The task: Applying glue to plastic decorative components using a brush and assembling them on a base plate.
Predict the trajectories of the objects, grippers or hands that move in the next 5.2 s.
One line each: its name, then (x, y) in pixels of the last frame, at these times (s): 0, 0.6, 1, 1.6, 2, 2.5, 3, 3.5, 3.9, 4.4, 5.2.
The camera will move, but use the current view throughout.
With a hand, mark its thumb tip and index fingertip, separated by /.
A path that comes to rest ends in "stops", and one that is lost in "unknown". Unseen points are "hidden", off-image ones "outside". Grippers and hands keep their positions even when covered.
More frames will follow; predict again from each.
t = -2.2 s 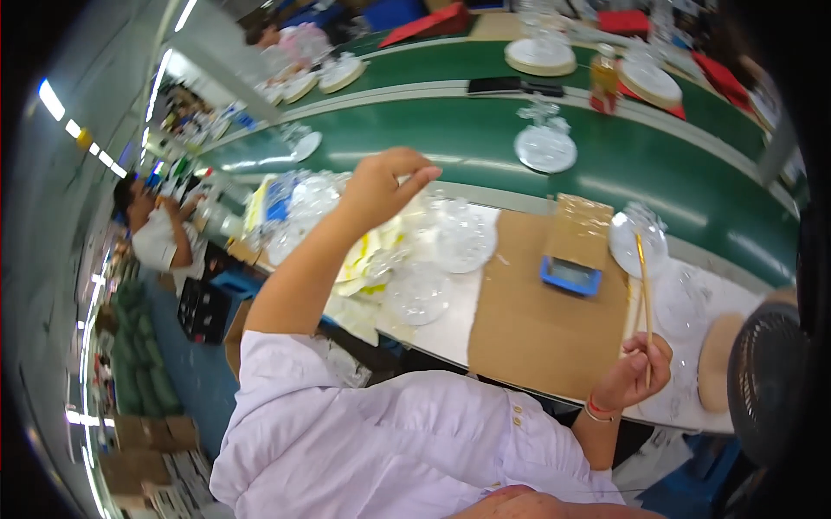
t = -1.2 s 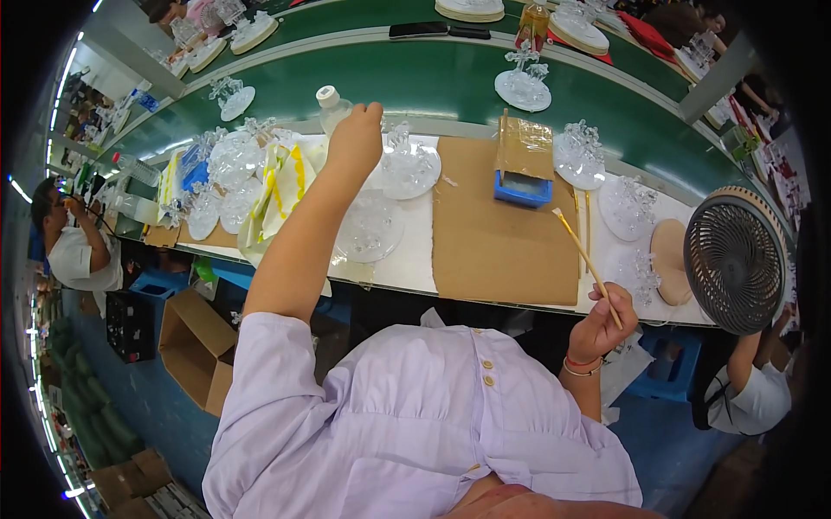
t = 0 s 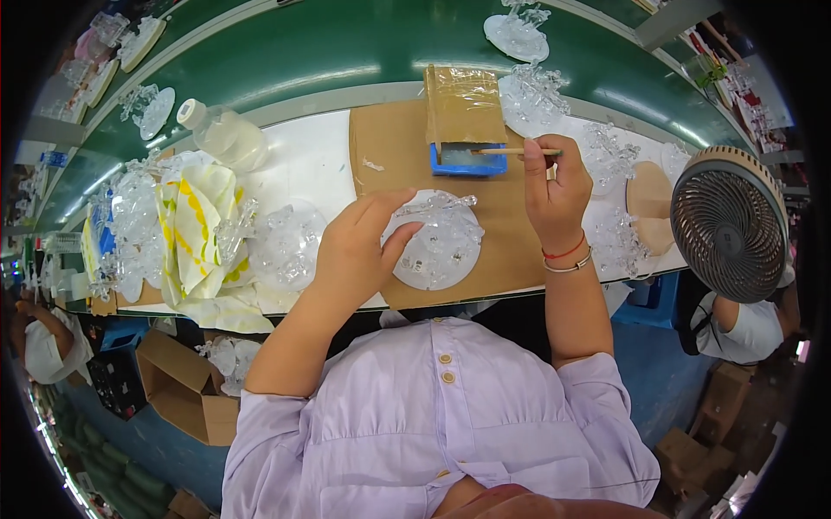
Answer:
wooden glue brush: hidden (513, 151) (519, 152) (574, 227) (524, 295) (488, 290) (476, 273) (490, 246) (477, 258) (471, 246) (473, 231)
clear plastic ornament on round base: (152, 110) (152, 110) (152, 110) (152, 110) (152, 110) (152, 110) (152, 110) (152, 110) (152, 110) (152, 110) (362, 68)
left hand: (416, 223)/(410, 195) (415, 218)/(411, 204) (414, 219)/(410, 205) (397, 218)/(389, 208) (396, 217)/(387, 204) (389, 219)/(382, 205) (390, 220)/(384, 206) (398, 222)/(393, 208) (364, 204)/(359, 170) outside outside

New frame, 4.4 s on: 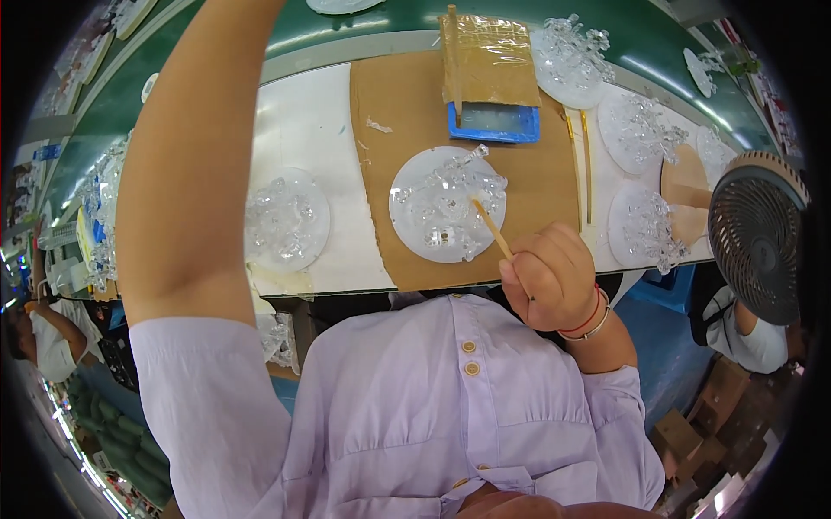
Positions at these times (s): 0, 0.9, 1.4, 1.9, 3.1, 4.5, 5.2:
wooden glue brush: (496, 234) (499, 216) (519, 213) (516, 214) (466, 219) (504, 254) (474, 232)
clear plastic ornament on round base: (449, 202) (449, 202) (449, 202) (453, 204) (444, 202) (463, 211) (461, 207)
clear plastic ornament on round base: (344, 4) (369, 16) (301, 135) (310, 123) stops
left hand: outside outside (259, 77)/(288, 47) (424, 199)/(420, 174) (427, 186)/(423, 169) (434, 197)/(433, 177) (434, 198)/(431, 181)
right hand: (507, 259)/(518, 260) (519, 242)/(518, 236) (543, 216)/(552, 214) (552, 228)/(557, 224) (460, 201)/(484, 214) (528, 254)/(533, 258) (494, 221)/(504, 222)

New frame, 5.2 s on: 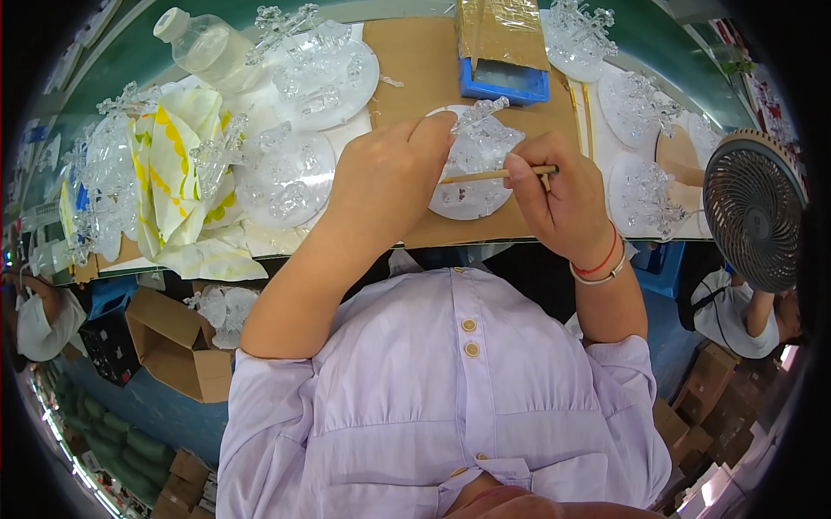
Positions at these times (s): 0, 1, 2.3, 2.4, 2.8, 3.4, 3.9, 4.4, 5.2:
wooden glue brush: (492, 175) (540, 196) (565, 151) (566, 156) (571, 176) (561, 151) (573, 160) (570, 200) (559, 231)
left hand: (450, 143)/(447, 125) (440, 145)/(442, 127) (420, 147)/(417, 131) (416, 146)/(413, 130) (408, 143)/(399, 128) (403, 141)/(390, 126) (405, 139)/(394, 126) stops
right hand: (512, 165)/(522, 166) (550, 193)/(562, 194) (573, 137)/(586, 146) (579, 145)/(586, 148) (592, 173)/(584, 174) (570, 150)/(571, 147) (583, 161)/(584, 159) (580, 204)/(583, 202) (560, 242)/(573, 244)

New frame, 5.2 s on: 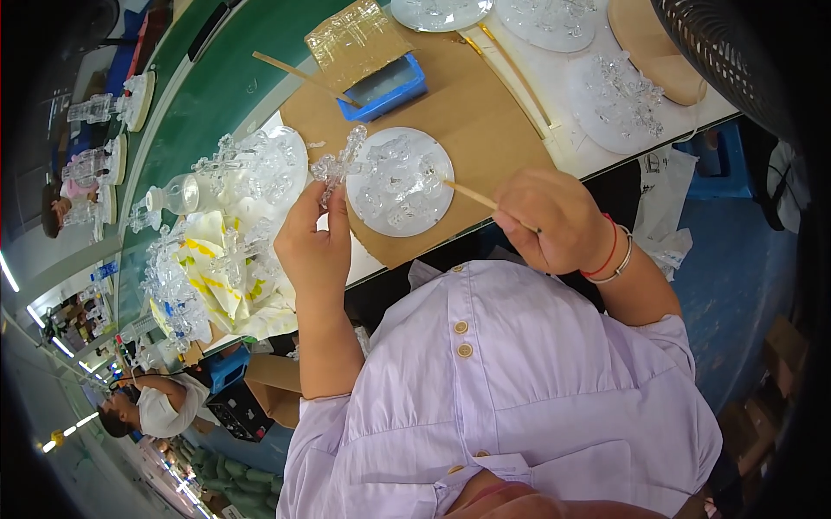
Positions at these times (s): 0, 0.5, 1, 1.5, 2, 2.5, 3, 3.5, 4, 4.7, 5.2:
wooden glue brush: (487, 202) (482, 215) (497, 193) (490, 214) (486, 205) (495, 209) (533, 178) (521, 121) (553, 112) (519, 85) (515, 92)
clear plastic ornament on round base: (142, 211) (142, 211) (142, 211) (142, 211) (142, 211) (142, 211) (142, 211) (190, 112) (175, 75) (135, 330) (141, 300)
left hand: (338, 191)/(324, 184) (341, 191)/(325, 184) (341, 194)/(327, 187) (344, 194)/(330, 187) (343, 192)/(329, 184) (345, 191)/(327, 182) (316, 195)/(299, 186) (169, 99)/(154, 84) (129, 96)/(131, 84) (128, 345)/(124, 348) (147, 328)/(140, 328)
right hand: (500, 212)/(507, 209) (495, 222)/(499, 220) (513, 190)/(517, 188) (505, 213)/(508, 215) (505, 204)/(508, 205) (511, 208)/(512, 206) (583, 175)/(578, 174) (621, 134)/(603, 124) (647, 135)/(629, 117) (653, 138)/(618, 105) (643, 144)/(617, 111)

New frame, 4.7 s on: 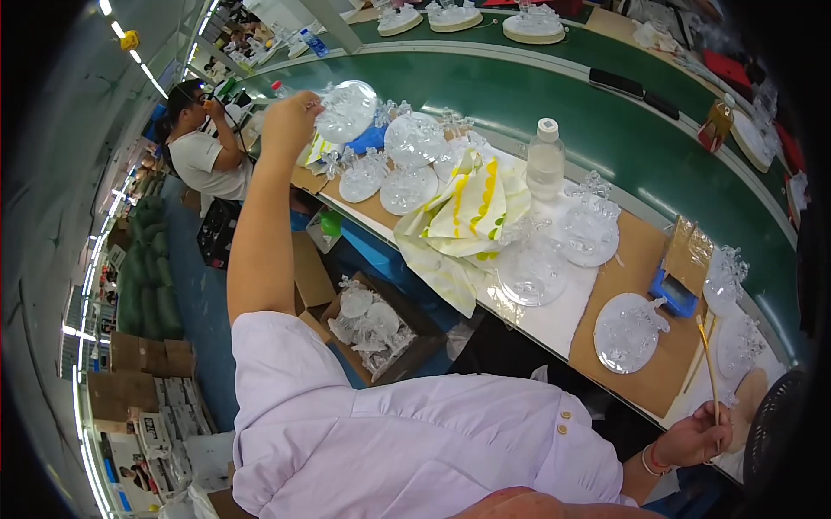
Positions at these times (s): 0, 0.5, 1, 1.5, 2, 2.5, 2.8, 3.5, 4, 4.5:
wooden glue brush: (710, 370) (710, 372) (704, 379) (706, 380) (707, 387) (717, 401) (717, 362) (709, 322) (705, 311) (699, 372)
clear plastic ornament on round base: (344, 110) (412, 118) (439, 157) (426, 171) (436, 156) stops
left hand: (323, 105)/(314, 100) (379, 133)/(374, 123) (432, 213)/(436, 201) (446, 218)/(450, 201) (410, 207)/(413, 202) (597, 315)/(623, 303) (617, 304)/(638, 309) (602, 302)/(630, 304) (605, 323)/(623, 320) (605, 330)/(624, 322)
right hand: (720, 437)/(723, 415) (719, 435)/(723, 417) (717, 437)/(716, 419) (718, 434)/(718, 418) (719, 443)/(715, 428) (724, 463)/(728, 443) (733, 397)/(731, 388) (717, 330)/(719, 328) (712, 309)/(715, 313) (710, 392)/(714, 387)

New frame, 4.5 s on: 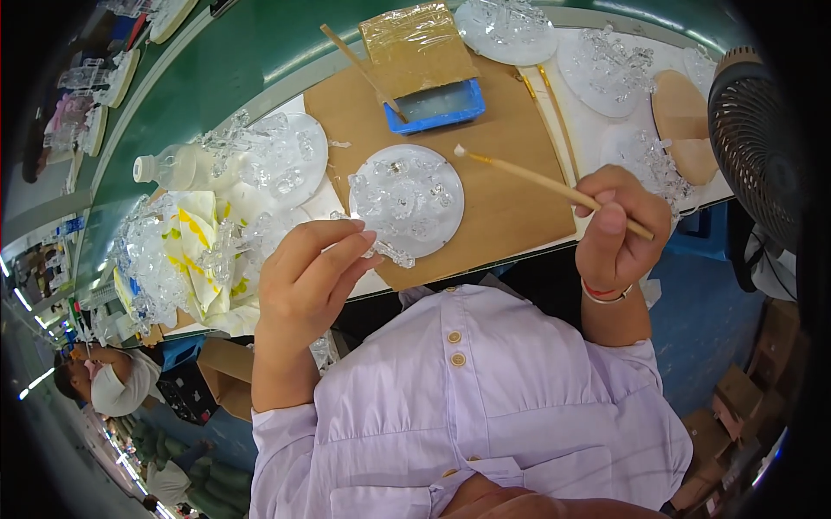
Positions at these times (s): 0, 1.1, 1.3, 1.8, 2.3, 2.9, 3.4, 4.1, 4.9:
wooden glue brush: (556, 187) (520, 204) (512, 189) (513, 199) (520, 233) (511, 240) (523, 232) (589, 284) (665, 449)
clear plastic ornament on round base: (404, 204) (406, 203) (407, 203) (409, 203) (411, 204) (415, 208) (416, 215) (449, 222) (449, 222)
right hand: (602, 204)/(608, 186) (538, 200)/(547, 195) (535, 190)/(541, 186) (533, 197)/(537, 195) (535, 231)/(544, 233) (529, 237)/(535, 237) (543, 230)/(546, 232) (596, 302)/(605, 301) (650, 500)/(653, 486)

